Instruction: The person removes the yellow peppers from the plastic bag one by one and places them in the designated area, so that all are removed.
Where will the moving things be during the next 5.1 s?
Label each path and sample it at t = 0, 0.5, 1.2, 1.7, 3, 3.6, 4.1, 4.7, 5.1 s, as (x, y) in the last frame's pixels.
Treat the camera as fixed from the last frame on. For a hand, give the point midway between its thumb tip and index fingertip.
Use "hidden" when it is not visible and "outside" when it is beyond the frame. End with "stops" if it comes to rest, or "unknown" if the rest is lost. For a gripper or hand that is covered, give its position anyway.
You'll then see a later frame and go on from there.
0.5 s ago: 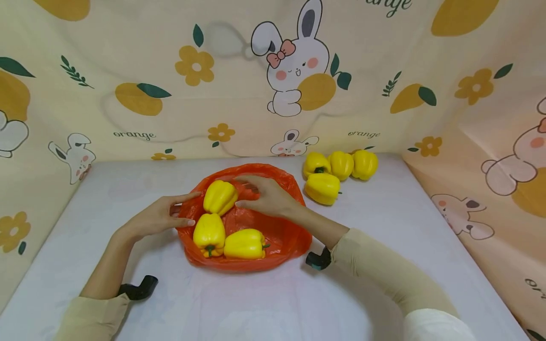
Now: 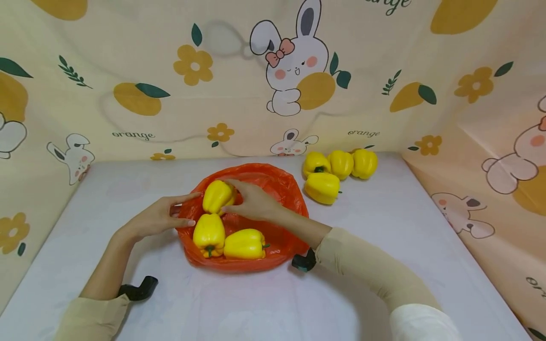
yellow bell pepper: (218, 197) (221, 193) (225, 194) (243, 189) (304, 174) (335, 170) (354, 174) (355, 186) (353, 190)
right hand: (227, 194) (225, 189) (228, 192) (246, 187) (313, 171) (344, 170) (364, 173) (365, 184) (361, 187)

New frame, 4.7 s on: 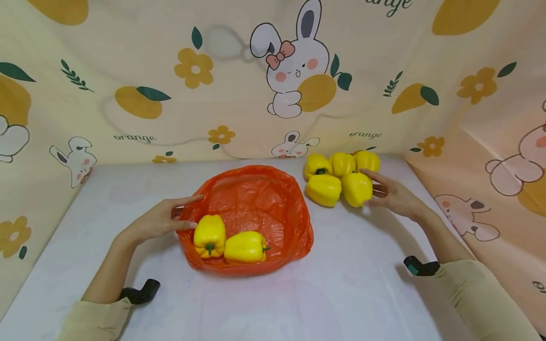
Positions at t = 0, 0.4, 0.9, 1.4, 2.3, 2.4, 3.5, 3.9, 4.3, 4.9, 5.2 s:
yellow bell pepper: (246, 247) (246, 247) (246, 247) (246, 247) (246, 247) (246, 247) (246, 247) (246, 247) (246, 250) (253, 242) (268, 226)
right hand: (367, 185) (362, 188) (363, 188) (364, 185) (329, 191) (327, 191) (269, 221) (253, 237) (252, 247) (259, 241) (275, 223)

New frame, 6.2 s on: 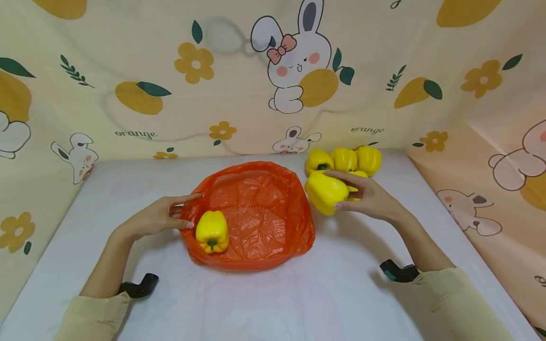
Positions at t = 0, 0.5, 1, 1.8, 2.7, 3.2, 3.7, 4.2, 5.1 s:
yellow bell pepper: (327, 192) (357, 184) (379, 180) (384, 182) stops
right hand: (335, 189) (363, 180) (386, 174) (392, 175) (388, 178) (392, 171) (377, 170) (346, 179) (287, 198)

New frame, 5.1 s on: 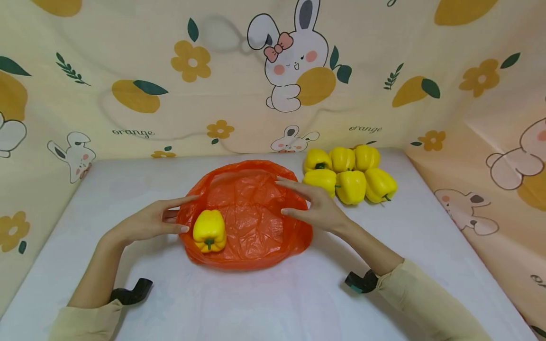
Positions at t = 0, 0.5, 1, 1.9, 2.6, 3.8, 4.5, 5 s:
yellow bell pepper: (209, 230) (209, 230) (209, 230) (209, 231) (220, 226) (264, 213) (304, 202) (328, 208)
right hand: (284, 197) (259, 205) (235, 218) (217, 223) (227, 219) (273, 207) (314, 199) (338, 203)

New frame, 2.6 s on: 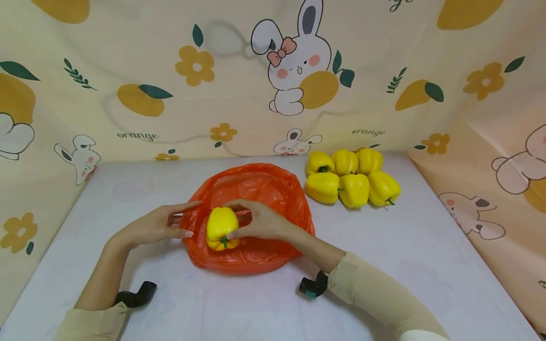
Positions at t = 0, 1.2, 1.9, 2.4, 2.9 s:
yellow bell pepper: (223, 228) (267, 216) (307, 205) (331, 211) (335, 216)
right hand: (230, 222) (276, 210) (317, 202) (341, 206) (345, 212)

